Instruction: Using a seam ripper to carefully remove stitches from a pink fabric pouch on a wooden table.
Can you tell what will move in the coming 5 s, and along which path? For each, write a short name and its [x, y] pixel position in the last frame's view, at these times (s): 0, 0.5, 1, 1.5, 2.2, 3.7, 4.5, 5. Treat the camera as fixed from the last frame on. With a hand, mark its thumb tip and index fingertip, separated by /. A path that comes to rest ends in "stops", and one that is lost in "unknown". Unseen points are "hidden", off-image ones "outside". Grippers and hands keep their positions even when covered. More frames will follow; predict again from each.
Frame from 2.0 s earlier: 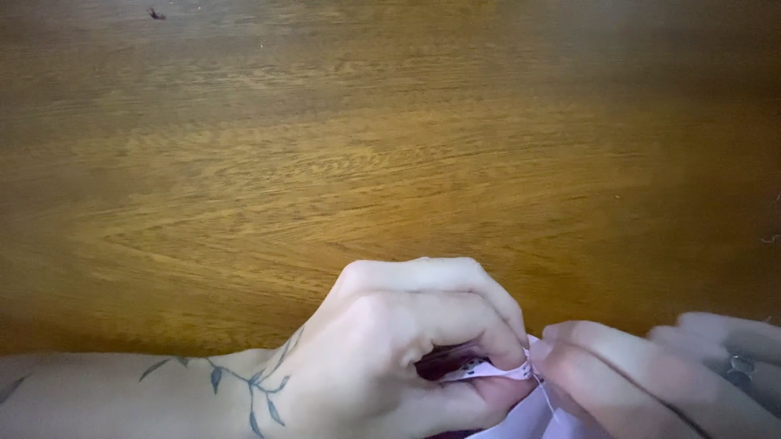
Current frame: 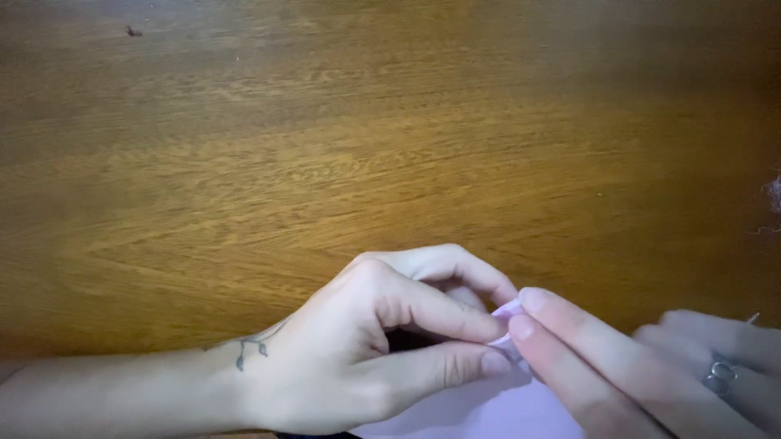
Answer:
pink fabric pouch with panda-print lining: [488, 402] [500, 401] [490, 409] [512, 411] [522, 408] [496, 405] [505, 391] [505, 382]
green-handled seam ripper: hidden hidden [576, 420] [599, 424] [668, 407] outside [661, 393] [708, 407]
left hand: [499, 373]/[531, 359] [499, 360]/[526, 356] [509, 350]/[536, 341] [510, 351]/[536, 341] [511, 352]/[535, 341] [521, 338]/[537, 318] [524, 343]/[527, 321] [508, 266]/[515, 301]

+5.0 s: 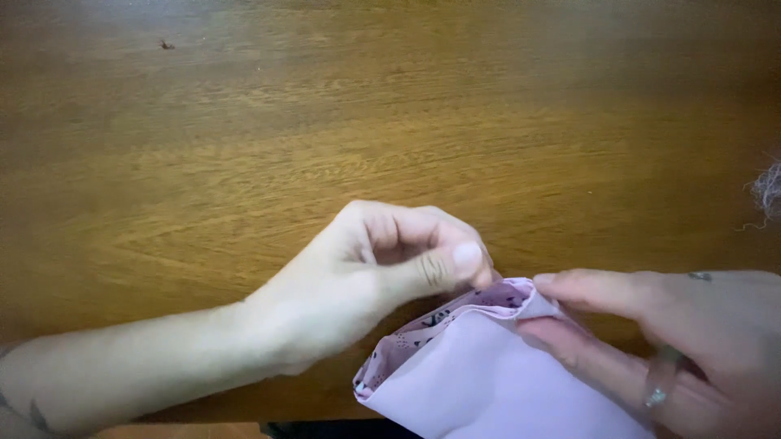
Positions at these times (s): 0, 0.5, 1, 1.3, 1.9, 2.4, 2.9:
pink fabric pouch with panda-print lining: [488, 372] [631, 423] outside outside outside outside [501, 409]
green-handled seam ripper: [661, 376] outside outside outside outside outside hidden
left hand: [475, 251]/[485, 285] outside outside outside outside outside outside

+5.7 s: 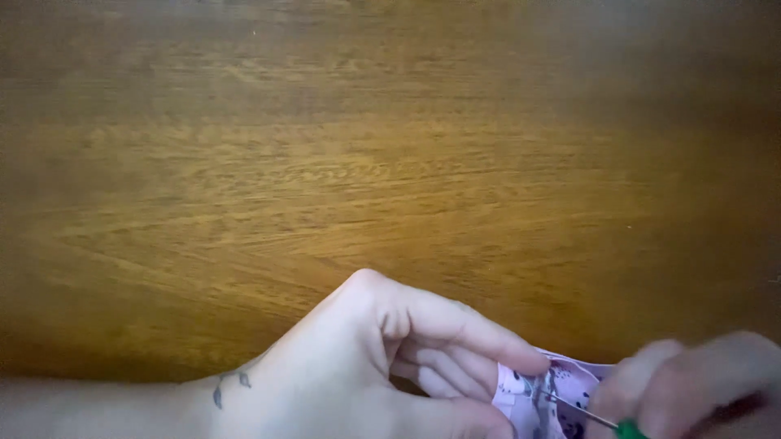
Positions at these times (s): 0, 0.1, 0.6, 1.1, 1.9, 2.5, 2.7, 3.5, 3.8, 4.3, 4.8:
pink fabric pouch with panda-print lining: [549, 402] [546, 404] [540, 406] [536, 408] [561, 422] outside outside outside outside outside outside
green-handled seam ripper: [622, 428] [608, 434] [583, 438] [573, 432] [710, 381] outside outside hidden hidden hidden outside
left hand: outside/[547, 371] outside/[550, 372] outside/[550, 375] outside/[556, 379] outside/[557, 327] outside/[571, 357] [501, 437]/[566, 355] outside/[540, 357] outside/[553, 361] outside/[545, 365] outside/[552, 366]
right hand: outside outside outside outside/[589, 424] [607, 419]/[576, 390] [556, 415]/[546, 417] [571, 408]/[548, 419] [547, 417]/[537, 387] [556, 422]/[553, 415] [561, 438]/[554, 397] [581, 415]/[575, 378]

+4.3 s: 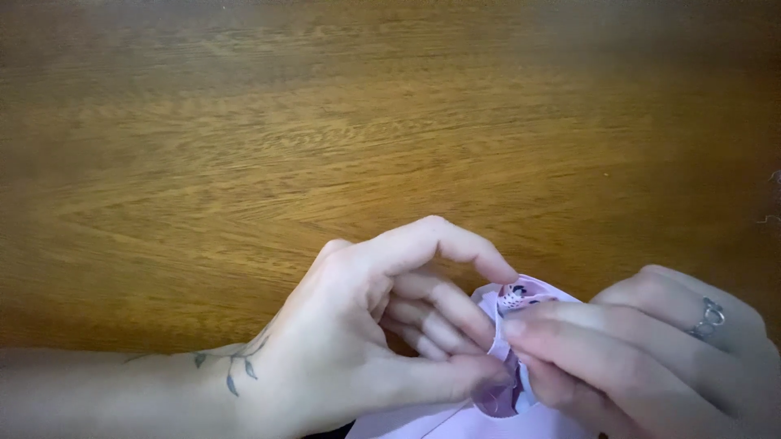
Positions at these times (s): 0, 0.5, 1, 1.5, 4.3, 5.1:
pink fabric pouch with panda-print lining: [503, 384] [506, 383] [500, 383] [499, 386] outside outside
green-handled seam ripper: hidden [631, 417] [609, 431] [616, 424] hidden [643, 407]
left hand: [503, 388]/[504, 292] [502, 389]/[511, 292] [506, 391]/[510, 296] [504, 392]/[511, 297] outside/[522, 401] [498, 404]/[568, 369]
right hand: [527, 364]/[520, 328] [546, 343]/[541, 310] [519, 347]/[517, 322] [544, 348]/[540, 321] [673, 369]/[684, 313] [539, 415]/[530, 390]

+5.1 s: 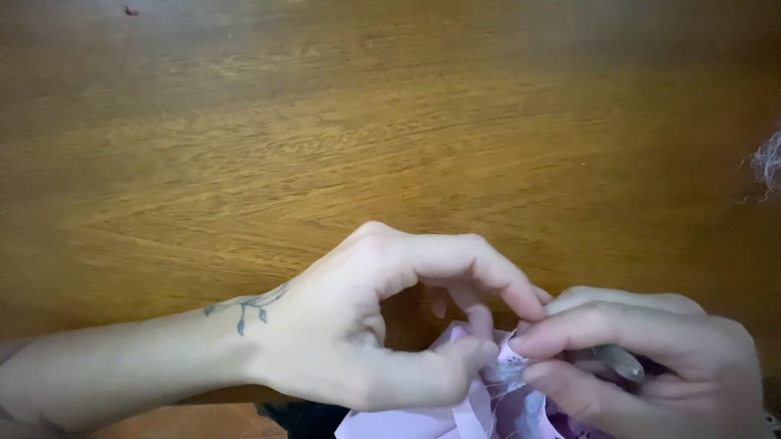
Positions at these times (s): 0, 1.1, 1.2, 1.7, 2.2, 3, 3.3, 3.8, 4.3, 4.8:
pink fabric pouch with panda-print lining: [488, 402] [476, 429] [463, 432] outside outside outside outside [427, 437] outside [431, 434]
green-handled seam ripper: [614, 359] hidden hidden outside outside outside outside outside outside hidden
left hand: [479, 355]/[537, 320] [462, 407]/[486, 390] [470, 400]/[488, 383] outside/[467, 437] outside/[470, 415] [474, 424]/[484, 391] [477, 417]/[480, 390] [474, 414]/[483, 386] [481, 420]/[482, 393] [469, 418]/[481, 385]
right hand: [523, 373]/[516, 353] outside/[520, 406] [500, 417]/[509, 398] outside [505, 386]/[501, 376] [508, 374]/[517, 367] [530, 370]/[551, 365] [513, 365]/[513, 359] [513, 379]/[519, 369] [517, 394]/[544, 383]

